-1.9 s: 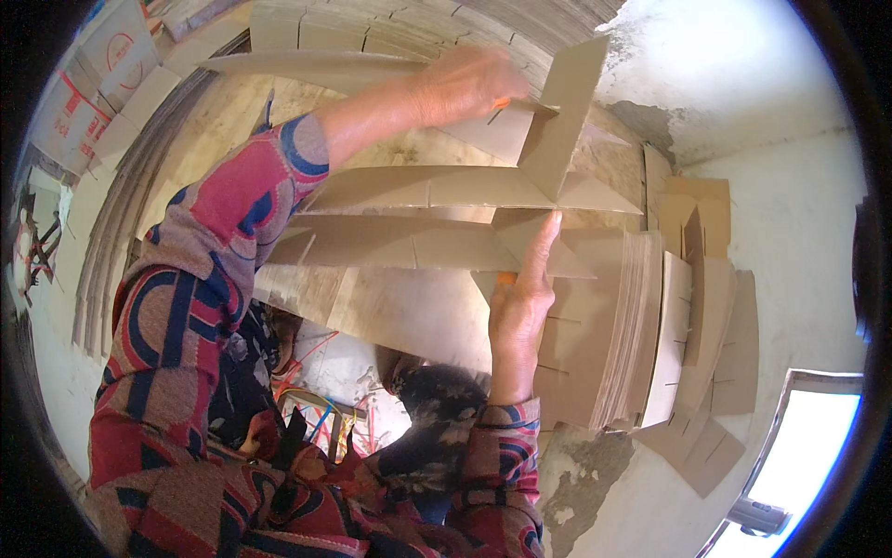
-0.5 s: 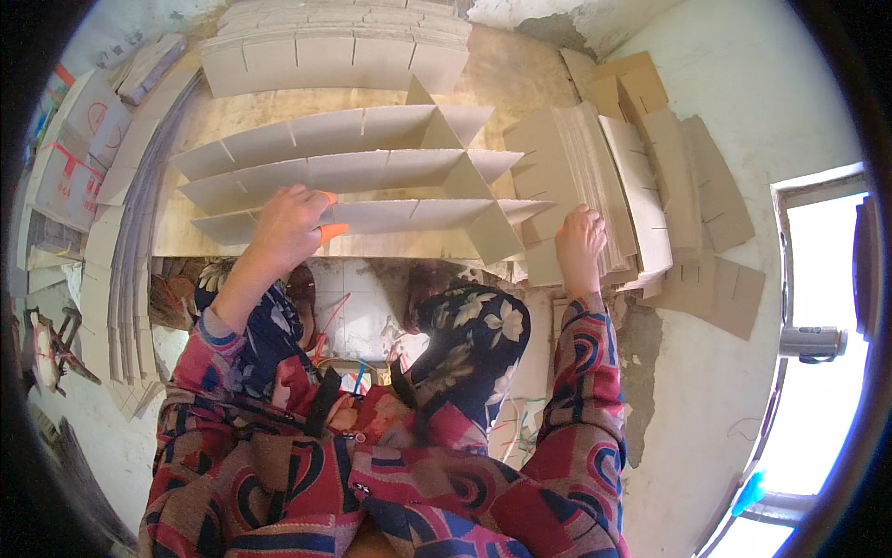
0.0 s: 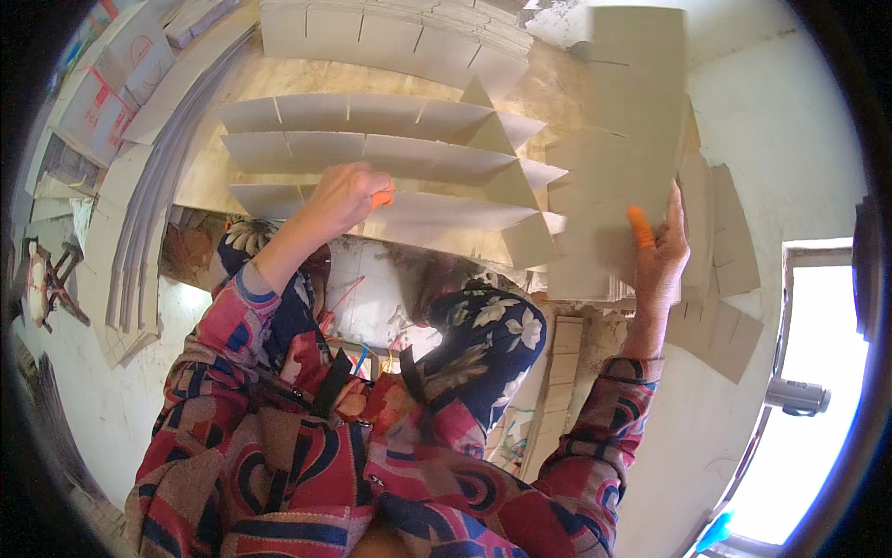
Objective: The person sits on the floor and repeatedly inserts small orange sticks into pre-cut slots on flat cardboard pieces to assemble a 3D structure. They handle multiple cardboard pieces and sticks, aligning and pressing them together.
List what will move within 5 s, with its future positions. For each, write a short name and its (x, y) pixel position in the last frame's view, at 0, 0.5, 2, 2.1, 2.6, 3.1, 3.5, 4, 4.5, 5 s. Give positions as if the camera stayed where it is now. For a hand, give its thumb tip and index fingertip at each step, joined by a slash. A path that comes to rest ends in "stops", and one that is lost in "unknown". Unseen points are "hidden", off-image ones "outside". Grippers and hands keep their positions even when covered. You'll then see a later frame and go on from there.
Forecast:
cardboard divider grid: (397, 160) (373, 154) (381, 154) (379, 154) (383, 158) (410, 162) (431, 168) (347, 161) (336, 157) (338, 155)
short slotted cardboard strip: (624, 153) (500, 140) (459, 146) (458, 147) (454, 151) (457, 180) stops
short slotted cardboard strip: hidden hidden hidden hidden hidden hidden (595, 216) (509, 127) (398, 136) (391, 136)
left hand: (386, 200)/(381, 191) (399, 202)/(392, 204) (395, 99)/(390, 92) (394, 100)/(395, 94) (389, 109)/(404, 103) (391, 110)/(425, 91) (369, 122)/(373, 83) (351, 213)/(356, 184) (353, 198)/(354, 198) (362, 196)/(363, 192)
right hand: (636, 211)/(668, 180) (538, 192)/(557, 135) (500, 192)/(490, 143) (501, 184)/(492, 133) (488, 206)/(486, 152) (524, 190)/(525, 168) (597, 248)/(615, 249) (547, 193)/(581, 140) (456, 173)/(454, 107) (440, 181)/(434, 121)

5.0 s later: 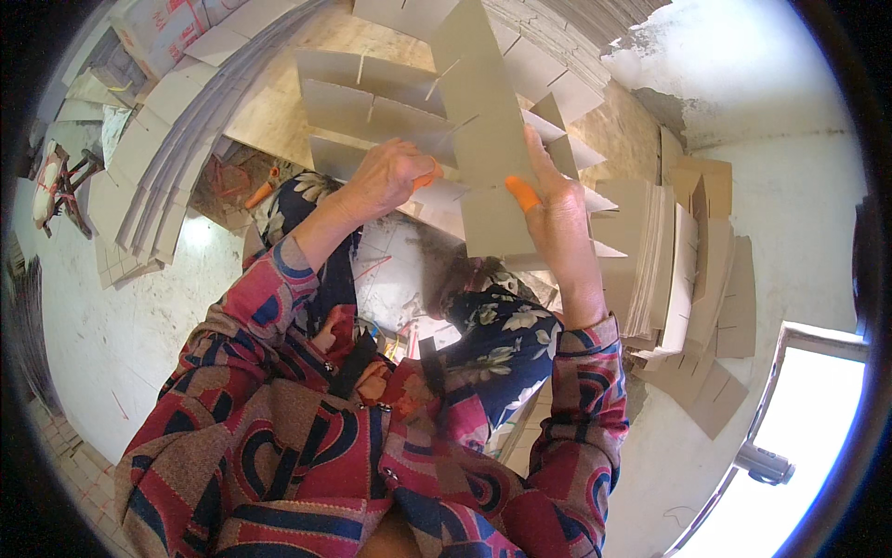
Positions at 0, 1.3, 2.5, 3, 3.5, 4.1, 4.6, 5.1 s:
cardboard divider grid: (415, 133) (488, 164) (364, 108) (355, 102) (459, 118) (444, 120) (419, 144) (387, 156)
short slotted cardboard strip: (488, 133) (453, 160) hidden hidden hidden hidden hidden hidden
short slotted cardboard strip: hidden (614, 245) (422, 97) (406, 96) (393, 109) (376, 118) hidden hidden
left hand: (429, 179)/(431, 176) (413, 175)/(426, 141) (378, 161)/(377, 149) (377, 162)/(374, 151) (376, 158)/(375, 145) (374, 156)/(372, 149) (410, 145)/(435, 90) (404, 139)/(402, 136)
right hand: (518, 188)/(529, 132) (616, 282)/(632, 285) (446, 140)/(470, 71) (430, 133)/(437, 65) (411, 143)/(411, 86) (388, 147)/(395, 128) (493, 134)/(509, 116) (467, 179)/(483, 168)

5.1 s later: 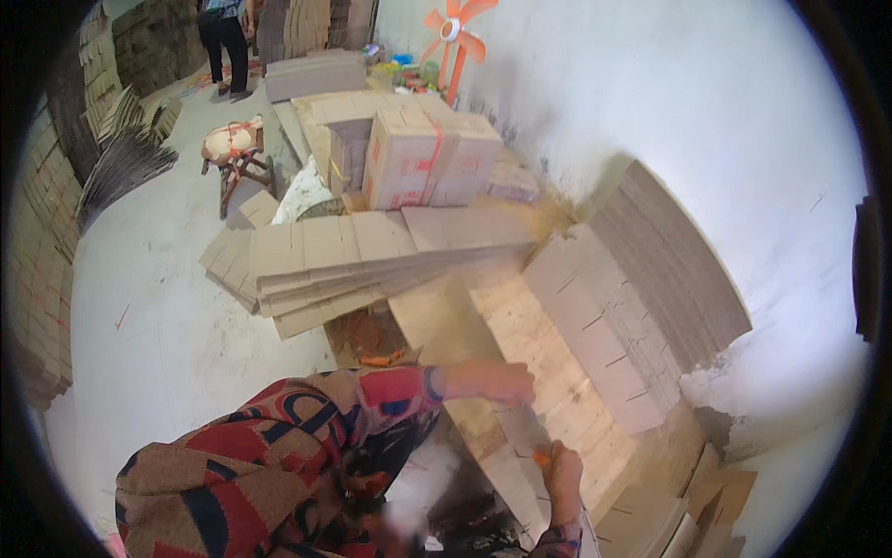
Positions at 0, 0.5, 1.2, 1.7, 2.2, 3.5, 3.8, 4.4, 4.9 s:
cardboard divider grid: (495, 405) (429, 228) hidden hidden hidden hidden hidden hidden hidden
short slotted cardboard strip: hidden hidden (690, 479) (676, 445) (690, 444) (678, 427) (672, 429) stops
long slotted cardboard strip: hidden hidden hidden (604, 349) (603, 361) (587, 439) stops
left hand: (516, 403)/(516, 400) (423, 250)/(432, 230) (560, 356)/(571, 340) (623, 381)/(640, 363) (627, 370)/(630, 371) (632, 368)/(644, 362) (630, 365)/(638, 362) (634, 368)/(638, 367) (633, 385)/(634, 385)
right hand: (538, 452)/(555, 450) outside (665, 526)/(674, 520) (642, 478)/(661, 478) (651, 472)/(679, 473) (625, 474)/(660, 465) (625, 471)/(662, 459) (629, 467)/(662, 460) (621, 477)/(663, 458)

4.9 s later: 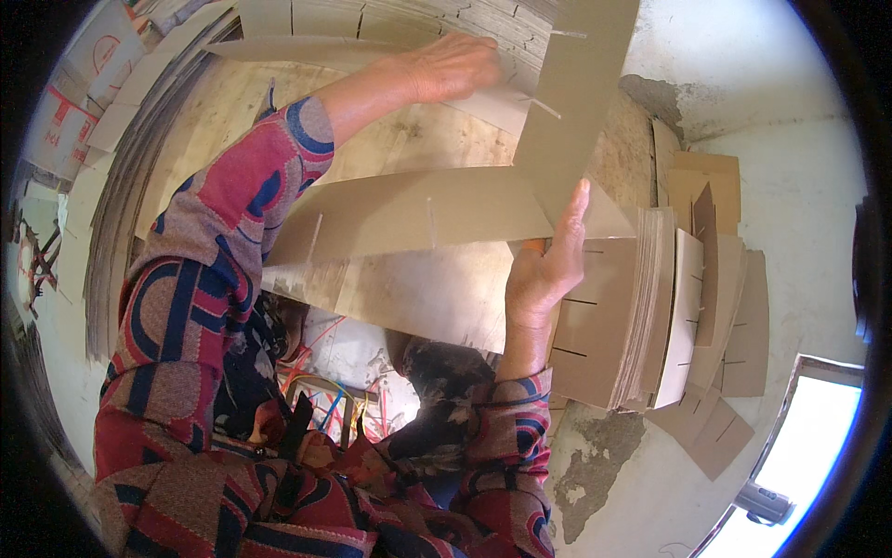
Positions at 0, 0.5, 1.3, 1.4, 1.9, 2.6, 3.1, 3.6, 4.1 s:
short slotted cardboard strip: (569, 123) (548, 145) (556, 132) (557, 134) (549, 130) (541, 138) (541, 179) (526, 247) (526, 270)
long slotted cardboard strip: (432, 209) (433, 210) (428, 221) (427, 220) (421, 227) (420, 249) (415, 274) (382, 283) (387, 281)
long slotted cardboard strip: (404, 70) (424, 108) (443, 148) (441, 147) (435, 152) (430, 182) (423, 211) (400, 226) (401, 218)
long slotted cardboard strip: hidden hidden (404, 51) (403, 50) (404, 52) (382, 53) (418, 77) (405, 171) (402, 164)
left hand: (473, 78)/(476, 77) (493, 116)/(493, 113) (460, 57)/(469, 42) (460, 53)/(467, 44) (474, 45)/(472, 43) (462, 45)/(458, 44) (511, 99)/(510, 90) (402, 245)/(409, 192) (351, 187)/(344, 174)
right hand: (537, 227)/(589, 180) (529, 227)/(575, 177) (530, 249)/(567, 190) (532, 248)/(568, 190) (528, 250)/(561, 192) (533, 265)/(558, 202) (530, 296)/(557, 232) (552, 321)/(564, 276) (603, 334)/(622, 334)

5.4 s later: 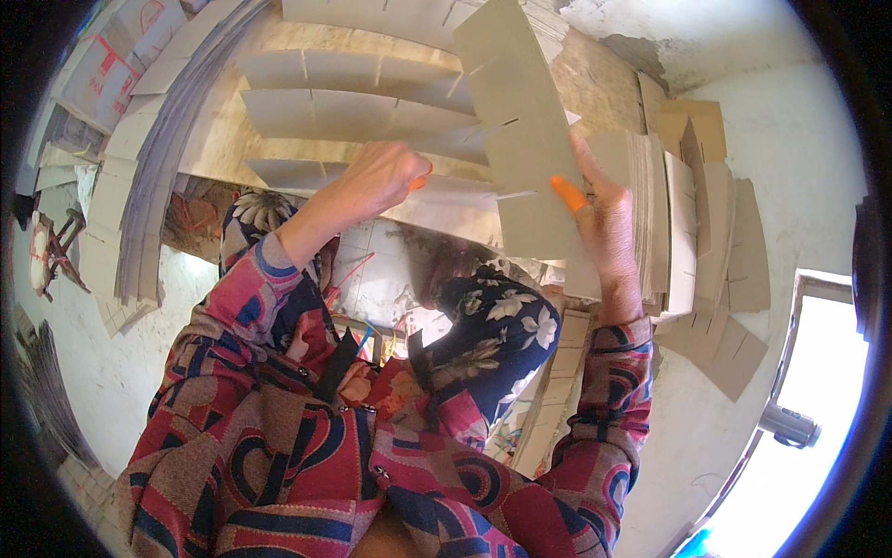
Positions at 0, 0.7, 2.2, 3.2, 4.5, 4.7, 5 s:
cardboard divider grid: (393, 128) (396, 130) (366, 120) (388, 127) (389, 130) (346, 119) (317, 115)
short slotted cardboard strip: (527, 133) (480, 138) hidden hidden (472, 135) hidden hidden
short slotted cardboard strip: hidden hidden (461, 110) (413, 119) (408, 142) hidden hidden
short slotted cardboard strip: hidden hidden hidden hidden (620, 112) (412, 90) (352, 91)
left hand: (417, 179)/(403, 177) (422, 178)/(412, 174) (383, 180)/(377, 172) (394, 172)/(385, 168) (323, 164)/(319, 147) (326, 162)/(321, 155) (330, 159)/(325, 156)
right hand: (561, 182)/(576, 133) (507, 192)/(502, 147) (495, 169)/(524, 91) (443, 159)/(436, 112) (619, 188)/(660, 159) (471, 156)/(498, 91) (406, 141)/(413, 73)

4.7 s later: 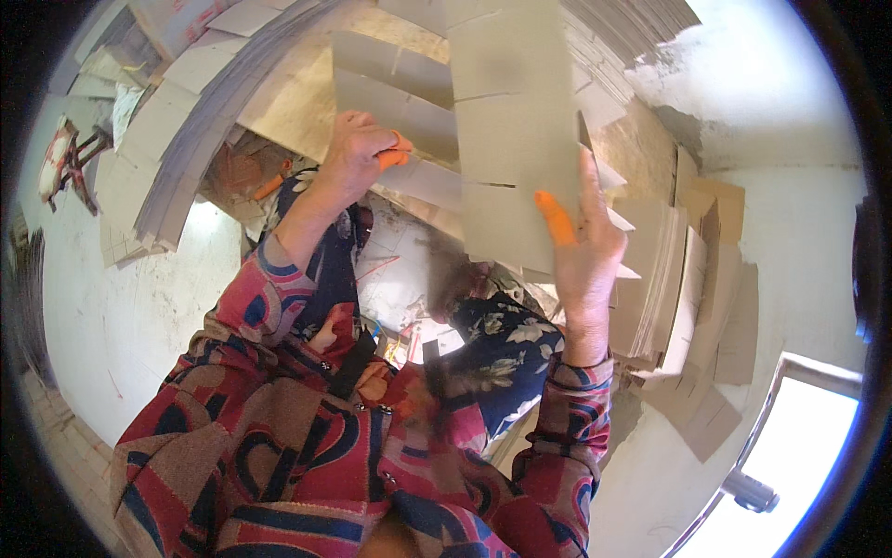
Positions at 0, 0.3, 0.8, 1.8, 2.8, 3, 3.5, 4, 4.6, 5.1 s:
cardboard divider grid: (425, 126) (397, 112) (389, 107) (480, 138) (443, 140) (454, 143) (229, 27) hidden hidden hidden
short slotted cardboard strip: (516, 126) (462, 107) (449, 105) (421, 108) hidden hidden hidden hidden hidden hidden
short slotted cardboard strip: hidden hidden hidden hidden hidden hidden hidden (623, 268) (697, 236) (645, 144)
left hand: (399, 160)/(398, 153) (405, 160)/(401, 155) (410, 163)/(406, 156) (413, 158)/(413, 152) (433, 122)/(463, 75) (441, 117)/(444, 100) (202, 69)/(203, 35) (270, 83)/(267, 65) (426, 96)/(432, 74) (541, 67)/(554, 52)
right hand: (550, 197)/(588, 150) (498, 168)/(524, 112) (489, 155)/(504, 99) (441, 177)/(450, 119) (515, 170)/(531, 150) (498, 187)/(518, 178) (600, 231)/(611, 214) (631, 300)/(651, 308) (666, 273)/(674, 278) (628, 181)/(650, 180)

